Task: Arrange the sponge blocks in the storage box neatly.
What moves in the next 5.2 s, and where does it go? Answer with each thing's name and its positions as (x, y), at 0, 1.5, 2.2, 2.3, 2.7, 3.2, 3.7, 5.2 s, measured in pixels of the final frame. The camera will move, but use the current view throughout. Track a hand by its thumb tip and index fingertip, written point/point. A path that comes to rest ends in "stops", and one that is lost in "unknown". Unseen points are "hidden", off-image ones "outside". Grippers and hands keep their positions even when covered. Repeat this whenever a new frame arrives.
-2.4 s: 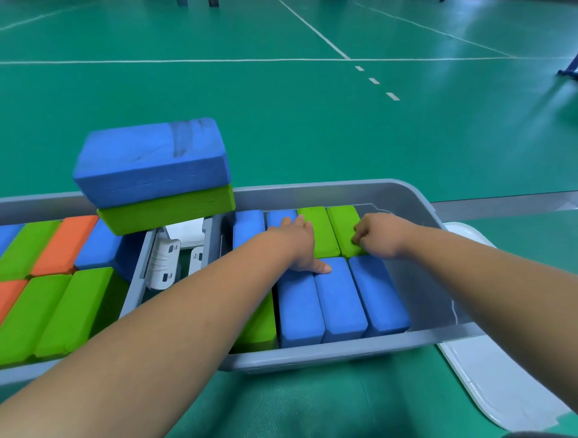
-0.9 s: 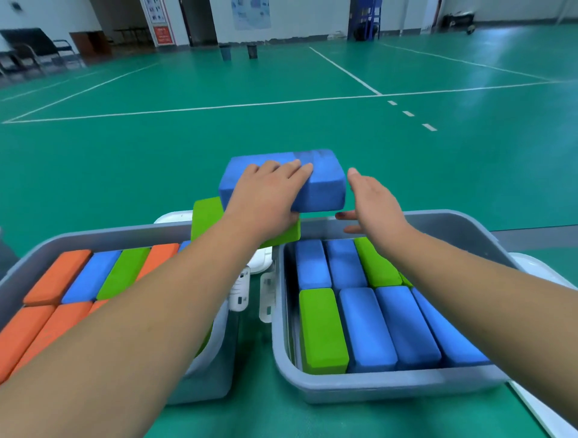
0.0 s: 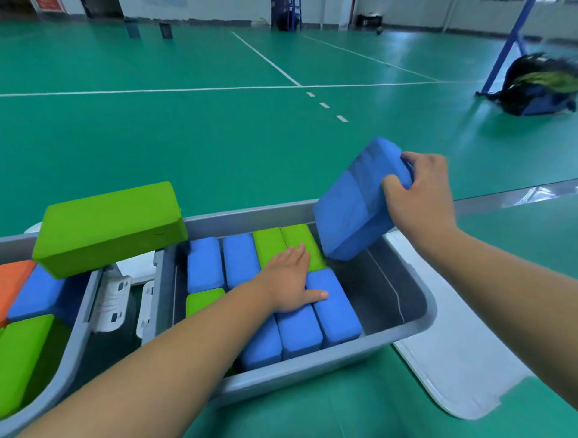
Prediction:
blue sponge block: (361, 199) (361, 290) stops
green sponge block: (110, 228) (110, 228) (124, 217) (125, 218) (184, 196) (300, 179) (348, 187) (323, 230)
left hand: (325, 291)/(306, 245) (259, 229)/(261, 227) (122, 259)/(139, 202) (121, 259)/(136, 203) (172, 242)/(189, 185) (260, 247)/(256, 207) (317, 281)/(309, 243) (314, 286)/(305, 249)
right hand: (393, 179)/(397, 169) (318, 236)/(322, 246) (214, 222)/(218, 231) (202, 220)/(206, 228) (216, 172)/(238, 184) (325, 161)/(344, 154) (368, 176)/(383, 158) (323, 246)/(323, 226)

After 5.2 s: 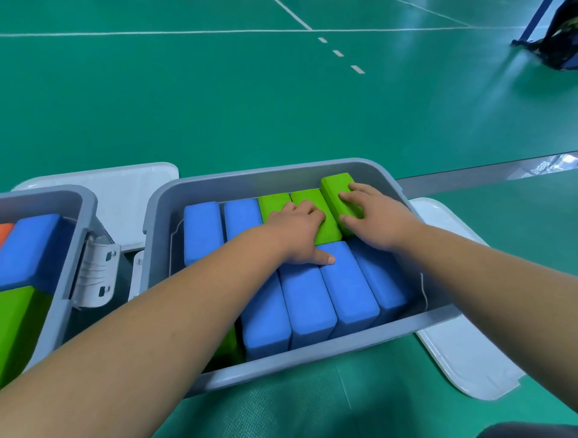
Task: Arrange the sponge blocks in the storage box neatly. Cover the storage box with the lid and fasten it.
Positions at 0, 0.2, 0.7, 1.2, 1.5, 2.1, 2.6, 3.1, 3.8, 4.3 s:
white plastic box lid: (465, 325) (465, 325) (465, 325) (465, 325) (465, 325) (478, 289) (528, 313) outside hidden (329, 274)
left hand: (331, 261)/(319, 219) (331, 261)/(318, 221) (330, 255)/(315, 215) (371, 303)/(360, 281) (473, 297)/(448, 291) (478, 316)/(438, 318) (468, 309)/(431, 319) (529, 359)/(456, 294) (554, 295)/(522, 239) (268, 197)/(270, 181)
right hand: (342, 216)/(342, 192) (338, 216)/(339, 195) (338, 223)/(339, 201) (445, 261)/(417, 252) (545, 342)/(510, 328) (481, 429)/(457, 396) outside outside unknown

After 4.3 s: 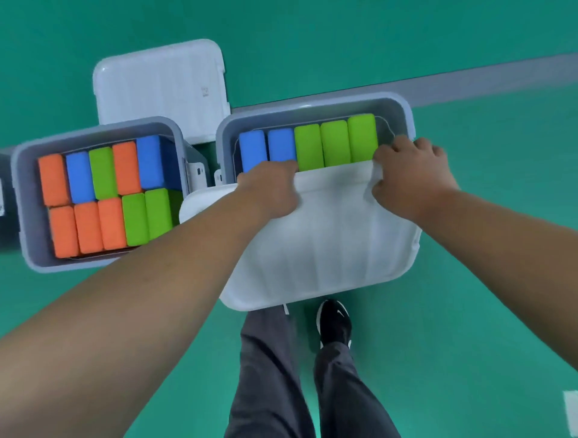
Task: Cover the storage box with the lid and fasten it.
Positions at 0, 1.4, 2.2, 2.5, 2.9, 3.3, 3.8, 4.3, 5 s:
white plastic box lid: (312, 235) (321, 182) (326, 169) (329, 168) (327, 167) (327, 167) (316, 167) stops
left hand: (286, 194)/(288, 183) (224, 148)/(218, 134) (235, 168)/(204, 171) (234, 167)/(209, 180) (233, 166)/(212, 180) (236, 170)/(213, 176) (241, 171)/(212, 166) (354, 180)/(356, 124) (363, 180)/(360, 125)
right hand: (386, 185)/(386, 166) (322, 156)/(320, 132) (296, 196)/(287, 147) (299, 203)/(284, 155) (297, 203)/(282, 156) (297, 204)/(282, 156) (298, 189)/(291, 154) (403, 160)/(435, 160) (410, 156)/(412, 172)

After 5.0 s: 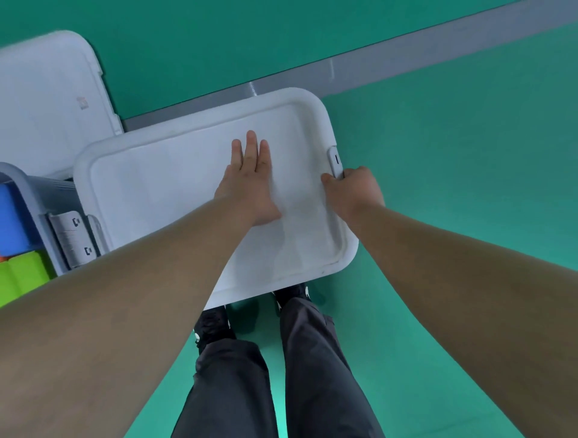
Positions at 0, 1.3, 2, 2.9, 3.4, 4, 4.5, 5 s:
white plastic box lid: (52, 104) (52, 104) (52, 104) (52, 104) (46, 115) outside outside outside
left hand: (277, 211)/(262, 142) (52, 278)/(78, 269) outside outside outside outside outside outside
right hand: (329, 175)/(336, 191) (75, 221)/(90, 215) outside/(0, 149) (81, 147)/(86, 142) (99, 160)/(104, 155) outside outside outside

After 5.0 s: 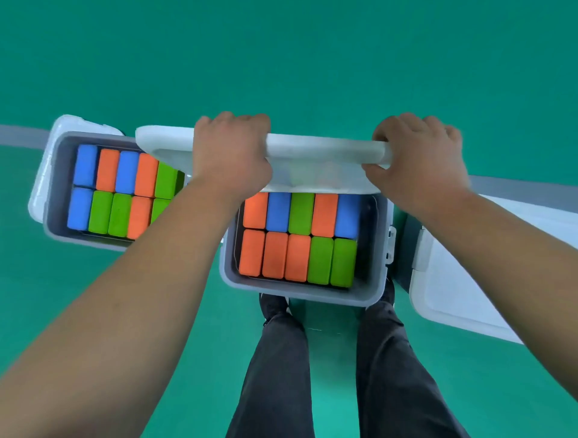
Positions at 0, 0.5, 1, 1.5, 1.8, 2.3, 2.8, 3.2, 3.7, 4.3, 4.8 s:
white plastic box lid: (275, 158) (303, 234) (302, 223) (305, 224) (308, 226) (310, 229) (308, 227) stops
left hand: (242, 157)/(251, 145) (270, 192)/(274, 178) (259, 198)/(270, 162) (226, 233)/(212, 216) (223, 245)/(218, 221) (224, 241)/(221, 227) (234, 229)/(213, 223) (232, 229)/(217, 223) (227, 231)/(224, 232) (297, 239)/(291, 206) (348, 260)/(347, 210)
right hand: (372, 164)/(380, 146) (355, 196)/(351, 179) (350, 177)/(351, 172) (312, 201)/(315, 171) (304, 181)/(314, 168) (306, 204)/(304, 178) (270, 246)/(263, 202) (269, 246)/(262, 203) (269, 246)/(262, 202) (354, 226)/(370, 206) (379, 245)/(409, 234)

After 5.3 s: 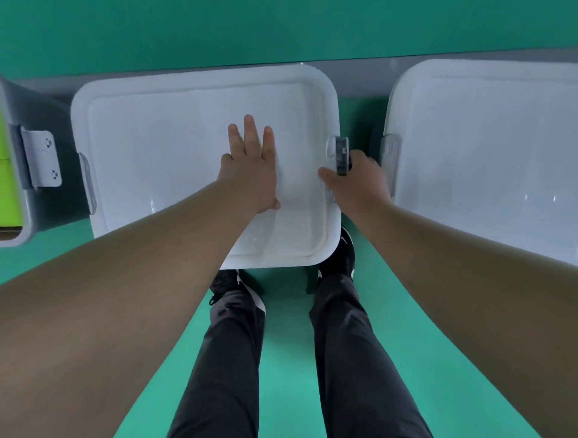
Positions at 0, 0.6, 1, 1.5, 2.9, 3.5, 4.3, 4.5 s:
left hand: (280, 202)/(265, 127) (269, 195)/(263, 127) (173, 193)/(162, 149) (46, 231)/(45, 214) outside outside outside outside
right hand: (324, 168)/(341, 161) (331, 169)/(339, 139) (237, 156)/(244, 113) (61, 197)/(66, 169) outside outside outside outside

